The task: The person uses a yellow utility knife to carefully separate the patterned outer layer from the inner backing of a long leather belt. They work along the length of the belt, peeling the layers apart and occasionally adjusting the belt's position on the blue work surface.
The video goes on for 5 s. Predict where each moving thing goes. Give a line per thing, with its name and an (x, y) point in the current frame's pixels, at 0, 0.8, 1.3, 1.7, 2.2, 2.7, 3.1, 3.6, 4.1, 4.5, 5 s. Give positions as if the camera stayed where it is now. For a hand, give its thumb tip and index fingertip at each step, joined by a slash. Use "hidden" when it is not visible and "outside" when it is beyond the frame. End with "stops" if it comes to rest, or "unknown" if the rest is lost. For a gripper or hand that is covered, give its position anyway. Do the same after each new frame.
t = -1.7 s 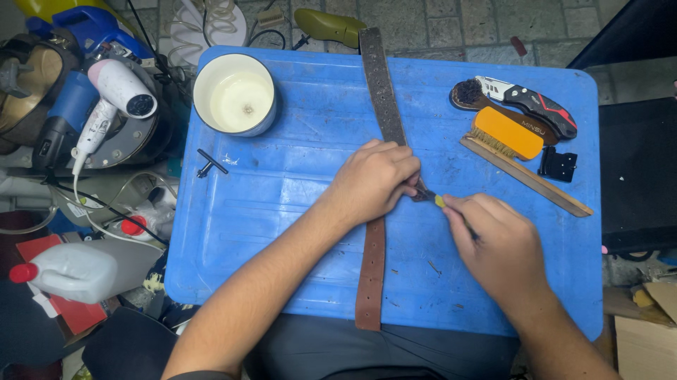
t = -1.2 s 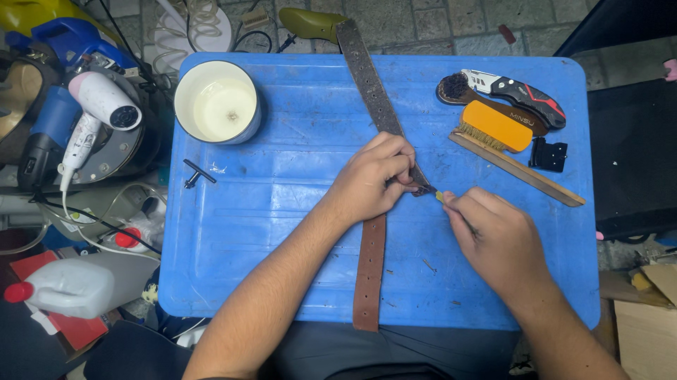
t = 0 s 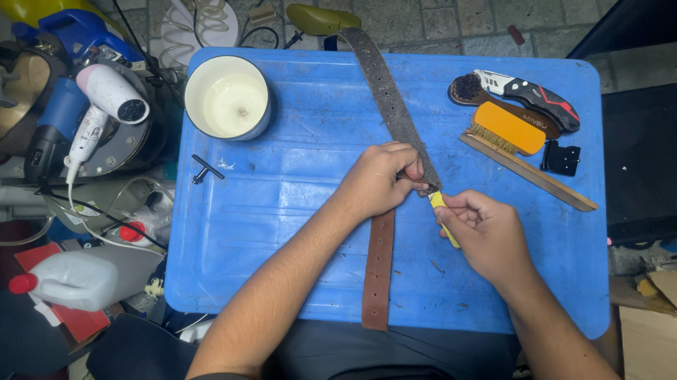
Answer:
yellow utility knife: (443, 216) (434, 215) (427, 213) (421, 213) (411, 204) (412, 204) (411, 201) (407, 204) (446, 173) (433, 156) hidden
brown monogram-patterned belt layer: (381, 245) (384, 241) (385, 240) (381, 239) (383, 235) (381, 233) (381, 230) (381, 228) (381, 219) (386, 214) (352, 221)
dark belt backing strap: (385, 93) (380, 93) (375, 94) (371, 93) (369, 91) (370, 89) (369, 90) (372, 88) (369, 89) (374, 94) (381, 97)
left hand: (416, 178)/(407, 174) (418, 175)/(408, 171) (423, 175)/(407, 170) (420, 175)/(416, 162) (418, 159)/(417, 148) (417, 155)/(406, 150) (414, 149)/(403, 146) (408, 140)/(398, 141) (387, 122)/(385, 127) (355, 115)/(356, 125) (350, 114)/(349, 118)
right hand: (439, 211)/(438, 208) (429, 206)/(432, 203) (424, 201)/(432, 200) (418, 205)/(430, 209) (408, 191)/(418, 196) (407, 191)/(416, 195) (406, 190)/(415, 194) (401, 195)/(410, 199) (435, 174)/(436, 163) (403, 162)/(421, 132) (418, 178)/(434, 151)

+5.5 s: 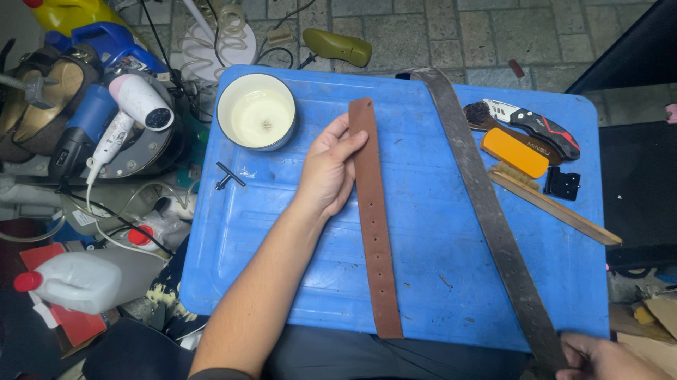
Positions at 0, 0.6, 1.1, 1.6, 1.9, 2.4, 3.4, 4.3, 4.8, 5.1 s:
yellow utility knife: hidden hidden hidden hidden hidden (394, 209) (429, 187) (450, 177) (496, 150) (530, 140)
brown monogram-patterned belt layer: (373, 220) (418, 242) (405, 274) (365, 222) (369, 208) (362, 206) (377, 203) (386, 210) (280, 221) (314, 210)
dark belt backing strap: (481, 195) (482, 216) (443, 213) (435, 185) (401, 177) (411, 144) stops
left hand: (360, 133)/(365, 114) (448, 174)/(470, 146) (421, 228)/(436, 204) (348, 131)/(347, 129) (351, 112)/(353, 113) (329, 110)/(363, 112) (378, 157)/(385, 122) (342, 263)/(359, 256) (94, 308)/(121, 287) (121, 288)/(129, 279)
right hand: (564, 364)/(571, 362) (561, 367)/(566, 355) (421, 147)/(440, 125) (430, 194)/(425, 152) (411, 193)/(409, 169) (375, 202)/(367, 198) (411, 179)/(406, 169) (458, 135)/(441, 147) (528, 109)/(513, 131) (554, 107)/(548, 117)

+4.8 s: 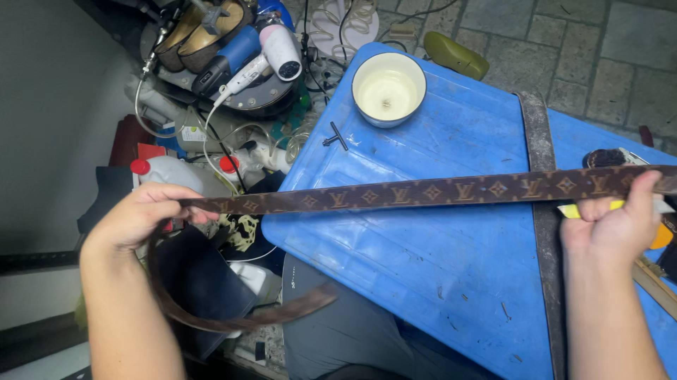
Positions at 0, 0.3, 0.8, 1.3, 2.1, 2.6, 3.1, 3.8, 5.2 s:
yellow utility knife: (598, 208) (637, 212) (560, 207) (549, 211) (547, 205) hidden hidden hidden (577, 301)
brown monogram-patterned belt layer: (365, 197) (393, 203) (400, 223) (385, 250) (396, 263) (525, 219) (639, 176) outside outside
dark belt backing strap: (546, 216) (546, 216) (546, 216) (546, 216) (546, 216) (546, 216) (546, 216) (546, 216) (506, 212)
left hand: (190, 211)/(213, 203) (212, 203)/(219, 199) (333, 165)/(351, 153) (285, 145)/(290, 148) (363, 285)/(371, 240) (502, 191)/(489, 173) (511, 230)/(510, 213) (514, 255)/(524, 223) (498, 155)/(494, 144)
right hand: (652, 178)/(627, 195) outside/(668, 195) (562, 180)/(578, 161) (550, 179)/(559, 178) (553, 177)/(576, 156) (485, 212)/(500, 163) (619, 160)/(622, 146) outside (519, 280)/(539, 248)

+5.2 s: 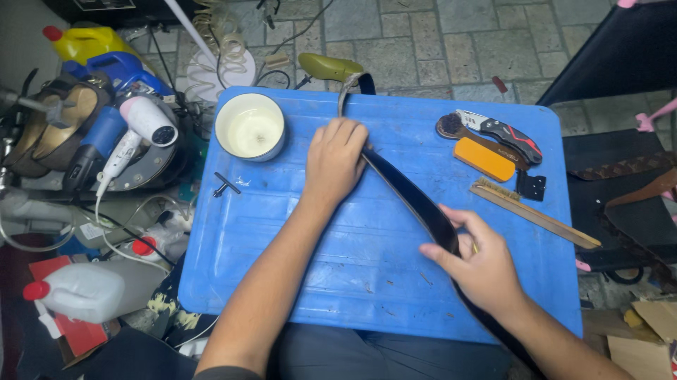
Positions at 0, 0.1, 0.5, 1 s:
yellow utility knife: (475, 248) (463, 260) hidden hidden
dark belt backing strap: (407, 192) (401, 196) (325, 145) (187, 224)
left hand: (371, 148)/(362, 141) (375, 132)/(366, 124) (253, 31)/(248, 15) (56, 208)/(57, 177)
right hand: (426, 248)/(435, 214) (418, 260)/(431, 220) (402, 251)/(416, 217) (383, 216)/(402, 202)

